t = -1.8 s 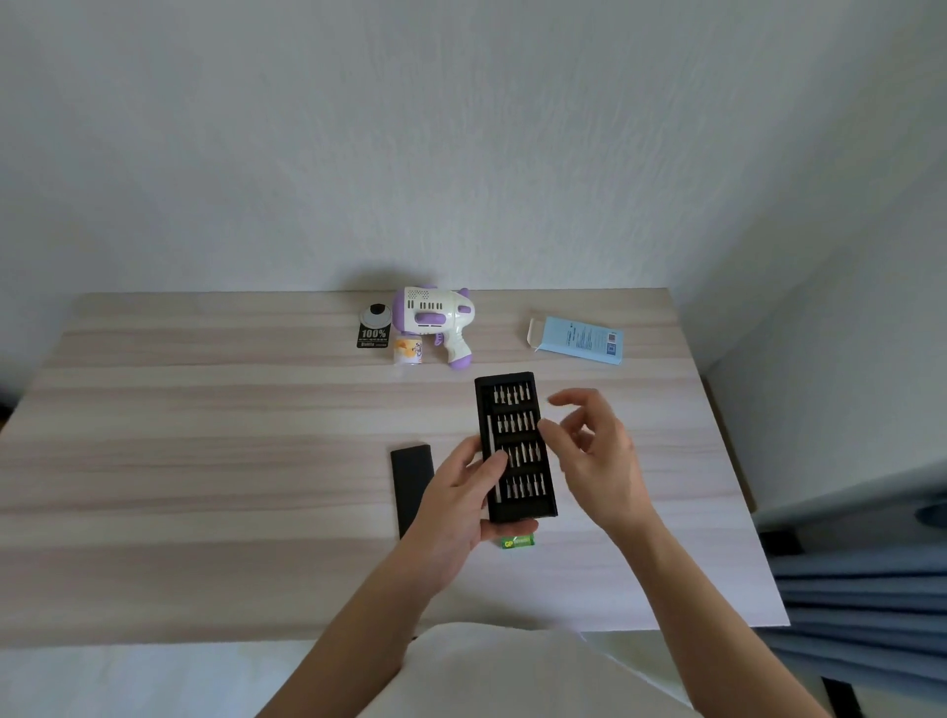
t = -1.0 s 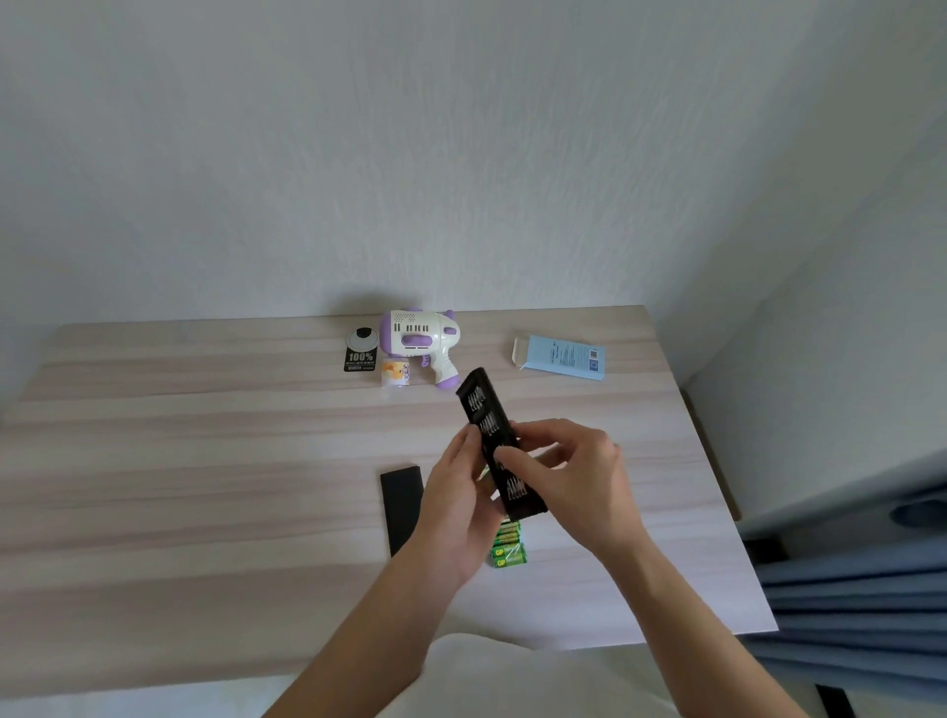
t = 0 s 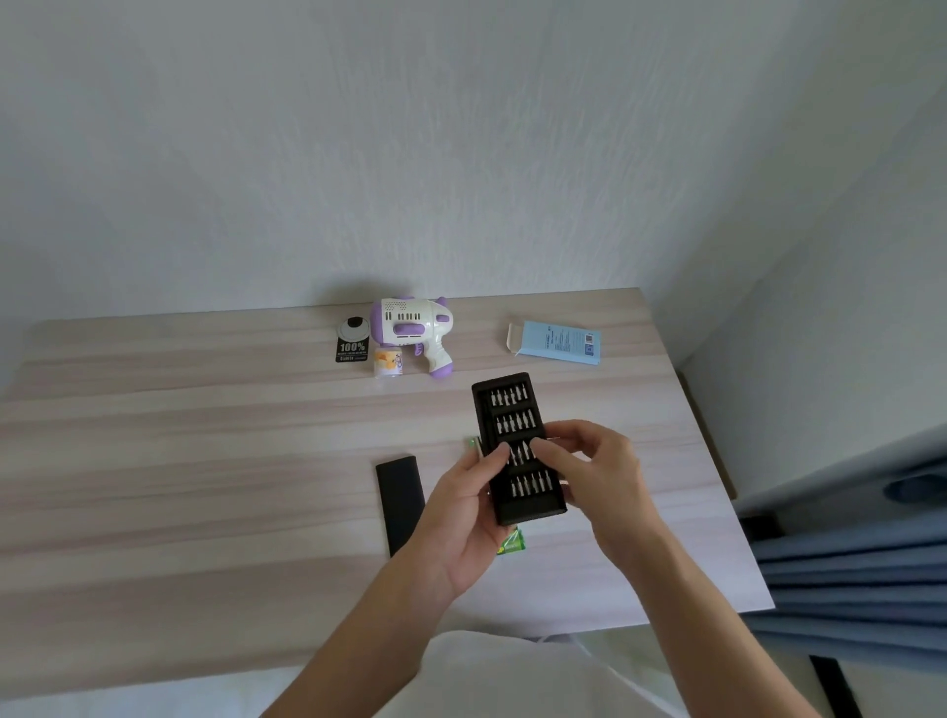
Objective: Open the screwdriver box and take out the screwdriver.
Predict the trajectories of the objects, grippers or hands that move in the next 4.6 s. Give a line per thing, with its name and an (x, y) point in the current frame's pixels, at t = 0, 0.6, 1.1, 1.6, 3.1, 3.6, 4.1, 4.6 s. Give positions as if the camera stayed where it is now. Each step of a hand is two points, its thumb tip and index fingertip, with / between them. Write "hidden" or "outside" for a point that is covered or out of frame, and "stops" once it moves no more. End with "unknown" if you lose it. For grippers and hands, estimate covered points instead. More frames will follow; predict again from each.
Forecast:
black screwdriver bit tray: (519, 449) (509, 465) (502, 474) (504, 480) (437, 494) (347, 499) (330, 523) (326, 530)
silver screwdriver: hidden (468, 464) (464, 475) (468, 483) (394, 498) (307, 509) (291, 527) (265, 534)
left hand: (510, 453)/(523, 438) (502, 471)/(511, 455) (498, 480)/(507, 468) (503, 485)/(510, 474) (412, 496)/(432, 483) (320, 505)/(320, 474) (299, 517)/(307, 511) (272, 524)/(274, 554)
right hand: (537, 446)/(536, 434) (525, 440)/(511, 431) (511, 450)/(500, 449) (515, 458)/(524, 470) (476, 471)/(475, 465) (366, 490)/(368, 487) (346, 516)/(347, 515) (350, 502)/(350, 502)

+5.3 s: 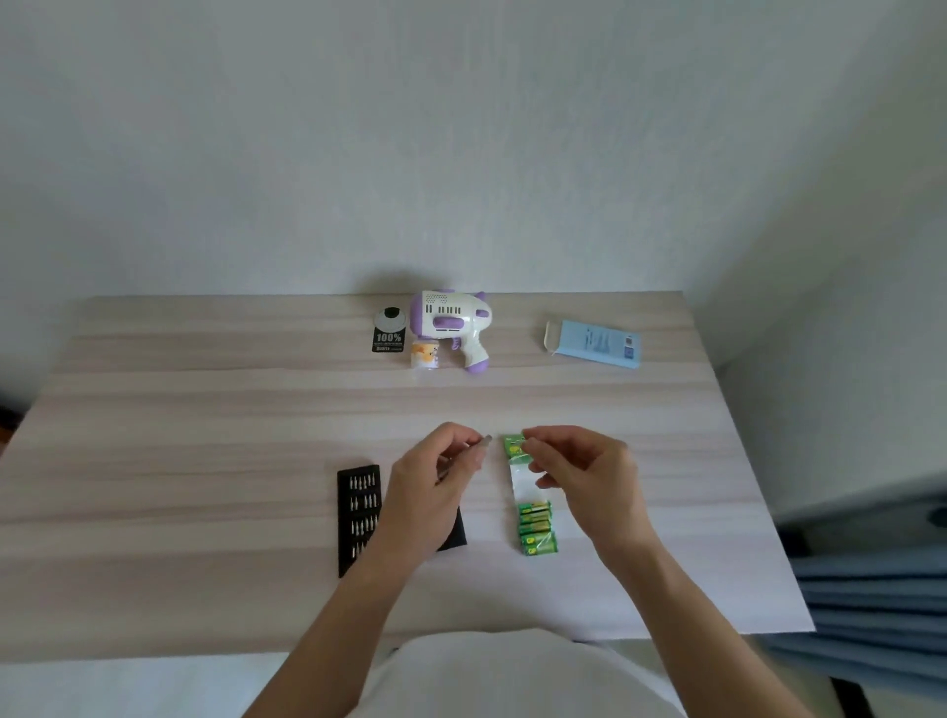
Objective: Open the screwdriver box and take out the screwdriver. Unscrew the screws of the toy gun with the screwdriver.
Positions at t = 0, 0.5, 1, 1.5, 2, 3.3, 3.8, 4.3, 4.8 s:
silver screwdriver: (462, 457) (521, 474) (531, 472) (532, 478) (538, 482) (375, 396) (414, 408) (554, 499) (571, 533)
small screwdriver bit: hidden (569, 451) (572, 457) (571, 467) (559, 461) (384, 382) (422, 394) (560, 481) (577, 512)
white and purple toy gun: (451, 320) (451, 320) (451, 320) (451, 320) (451, 320) (448, 323) (512, 333) (664, 460) (660, 500)
left hand: (480, 451)/(484, 456) (544, 467)/(550, 467) (553, 469)/(560, 468) (549, 475)/(560, 477) (548, 477)/(558, 480) (380, 394)/(384, 396) (422, 406)/(424, 411) (561, 499)/(564, 504) (577, 534)/(578, 543)
right hand: (532, 449)/(525, 439) (581, 459)/(576, 453) (587, 455)/(579, 452) (588, 464)/(574, 460) (568, 462)/(566, 463) (461, 341)/(456, 304) (514, 365)/(535, 316) (657, 509)/(702, 456) (657, 548)/(702, 498)

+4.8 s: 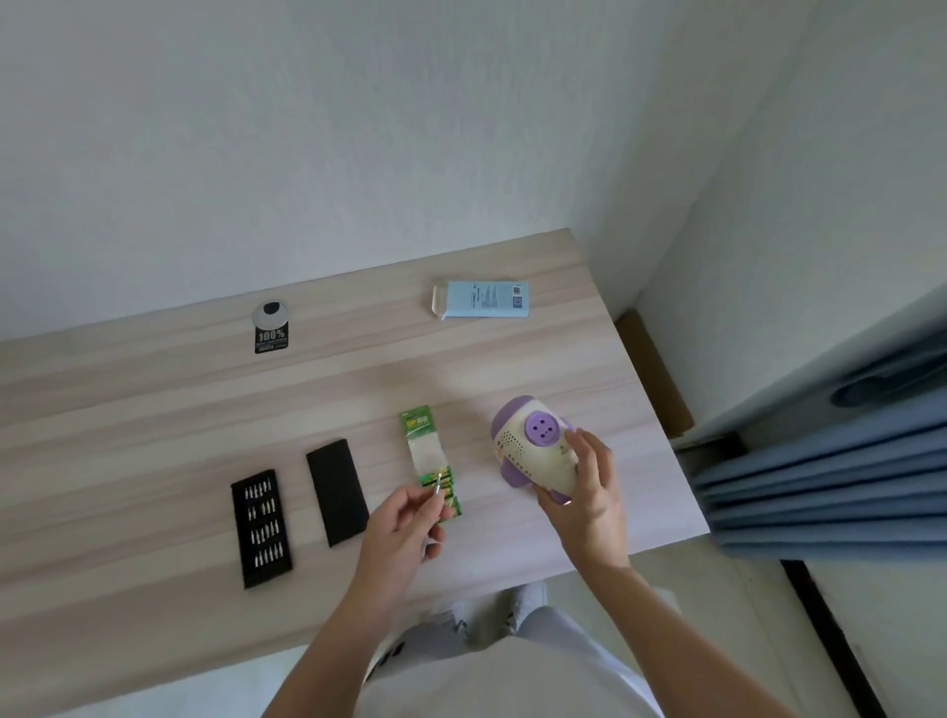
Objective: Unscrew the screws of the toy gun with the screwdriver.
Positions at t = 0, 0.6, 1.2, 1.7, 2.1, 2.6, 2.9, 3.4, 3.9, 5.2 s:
silver screwdriver: (435, 500) (467, 499) (491, 506) (525, 498) (566, 512) (592, 477) (584, 475) (576, 473) (570, 470) (562, 460)
small screwdriver bit: (440, 478) (476, 458) (495, 460) (516, 462) (532, 463) (554, 464) (546, 466) (542, 465) (539, 464) hidden
white and purple toy gun: (536, 446) (527, 455) (529, 458) (520, 457) (520, 457) (531, 460) stops
left hand: (440, 500)/(444, 508) (481, 476)/(480, 480) (501, 484)/(503, 470) (509, 470)/(508, 472) (530, 494)/(530, 493) (540, 483)/(515, 404) (550, 482)/(517, 412) (547, 479)/(517, 412) (545, 471)/(516, 408) (551, 476)/(519, 410)
right hand: (538, 492)/(568, 436) (523, 497)/(564, 448) (521, 505)/(572, 459) (541, 517)/(543, 507) (554, 509)/(551, 506) (586, 475)/(586, 480) (580, 476)/(579, 482) (576, 478)/(572, 480) (571, 480)/(574, 485) (542, 452)/(575, 475)

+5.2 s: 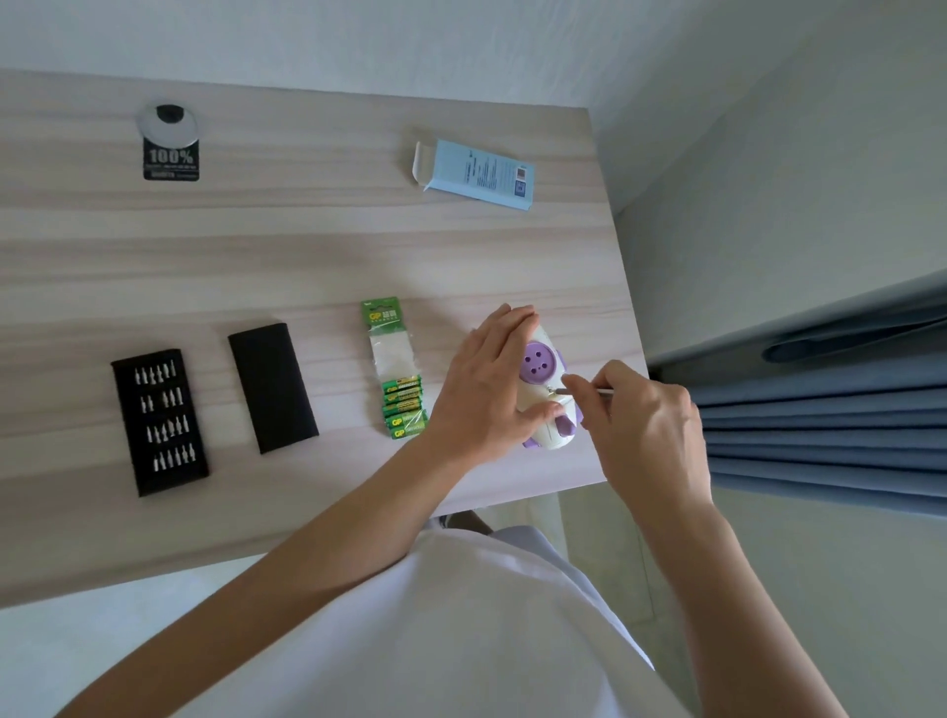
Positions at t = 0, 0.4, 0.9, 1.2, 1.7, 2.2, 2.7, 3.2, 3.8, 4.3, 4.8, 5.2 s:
right hand: (571, 378)/(602, 409) (583, 398)/(588, 402) (584, 394)/(589, 400) (574, 382)/(599, 405) (582, 385)/(593, 388) (584, 391)/(588, 390) (582, 392)/(588, 396) (588, 395)/(587, 395) (586, 385)/(586, 381) (589, 386)/(587, 386) (589, 390)/(591, 394) (589, 393)/(597, 401)

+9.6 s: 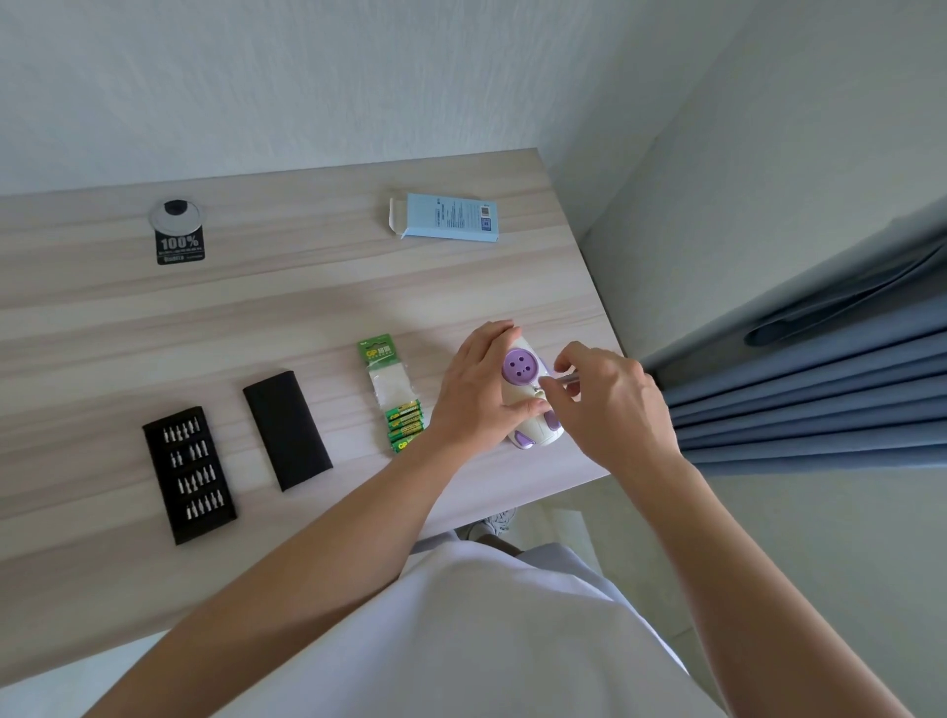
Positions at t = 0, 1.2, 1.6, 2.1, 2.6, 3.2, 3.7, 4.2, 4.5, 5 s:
silver screwdriver: (568, 380) (569, 380) (566, 383) (570, 381) (570, 382) (573, 383) (581, 386) (590, 367) (578, 346) (554, 352)
small screwdriver bit: hidden hidden hidden hidden hidden hidden (550, 388) (572, 352) (567, 328) (546, 343)
left hand: (546, 402)/(517, 340) (545, 402)/(519, 338) (546, 401)/(518, 337) (544, 403)/(516, 337) (543, 403)/(515, 336) (543, 404)/(515, 335) (542, 402)/(515, 338) (555, 406)/(512, 326) (556, 401)/(491, 336) (542, 397)/(523, 373)
right hand: (552, 378)/(560, 376) (546, 372)/(566, 378) (557, 383)/(563, 382) (553, 379)/(560, 382) (553, 380)/(561, 375) (555, 384)/(572, 398) (565, 388)/(564, 385) (607, 366)/(587, 365) (586, 354)/(574, 352) (558, 357)/(558, 366)

